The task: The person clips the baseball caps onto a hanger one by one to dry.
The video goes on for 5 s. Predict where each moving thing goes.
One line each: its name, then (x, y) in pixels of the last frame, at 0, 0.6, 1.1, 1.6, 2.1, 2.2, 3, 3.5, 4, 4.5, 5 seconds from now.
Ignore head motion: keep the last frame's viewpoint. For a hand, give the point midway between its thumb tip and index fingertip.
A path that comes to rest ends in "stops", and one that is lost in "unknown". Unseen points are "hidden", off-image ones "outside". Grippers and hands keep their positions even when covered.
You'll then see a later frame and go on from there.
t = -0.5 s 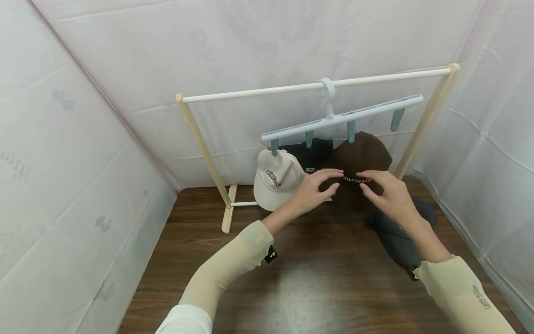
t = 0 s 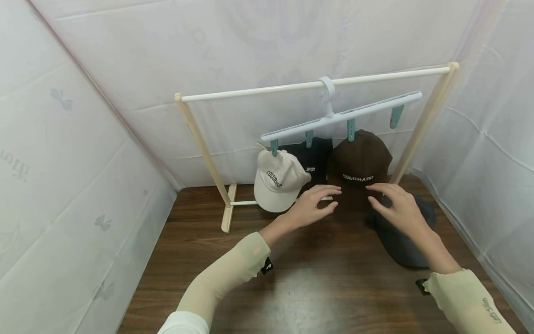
navy Colorado baseball cap: (402, 237) (402, 237) (402, 237) (402, 237) (402, 237) (402, 237) (402, 237) (402, 237) (412, 229) (410, 229) (412, 234)
left hand: (334, 199) (341, 217) (350, 224) (358, 226) (369, 226) (371, 225) (383, 220) (386, 218) (384, 213) (378, 210) (374, 214)
right hand: (363, 194) (380, 196) (391, 194) (394, 192) (397, 191) (398, 192) (400, 194) (401, 193) (403, 191) (404, 193) (401, 195)

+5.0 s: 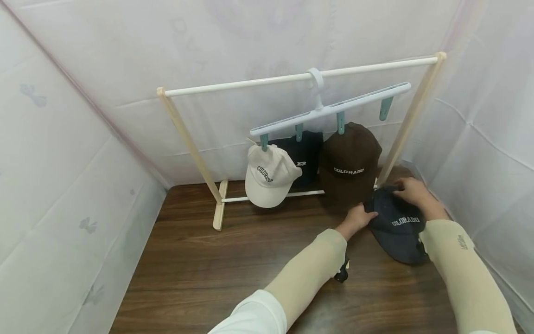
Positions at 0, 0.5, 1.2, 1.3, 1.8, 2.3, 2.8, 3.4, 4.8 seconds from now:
navy Colorado baseball cap: (401, 225) (403, 224) (409, 228) (410, 228) (413, 224) (413, 215) (411, 210) (405, 201) (404, 181)
left hand: (365, 206) (368, 209) (378, 214) (379, 214) (384, 208) (385, 199) (385, 197) (382, 188) (380, 159)
right hand: (390, 187) (391, 190) (398, 191) (399, 191) (405, 185) (411, 177) (413, 173) (412, 163) (415, 136)

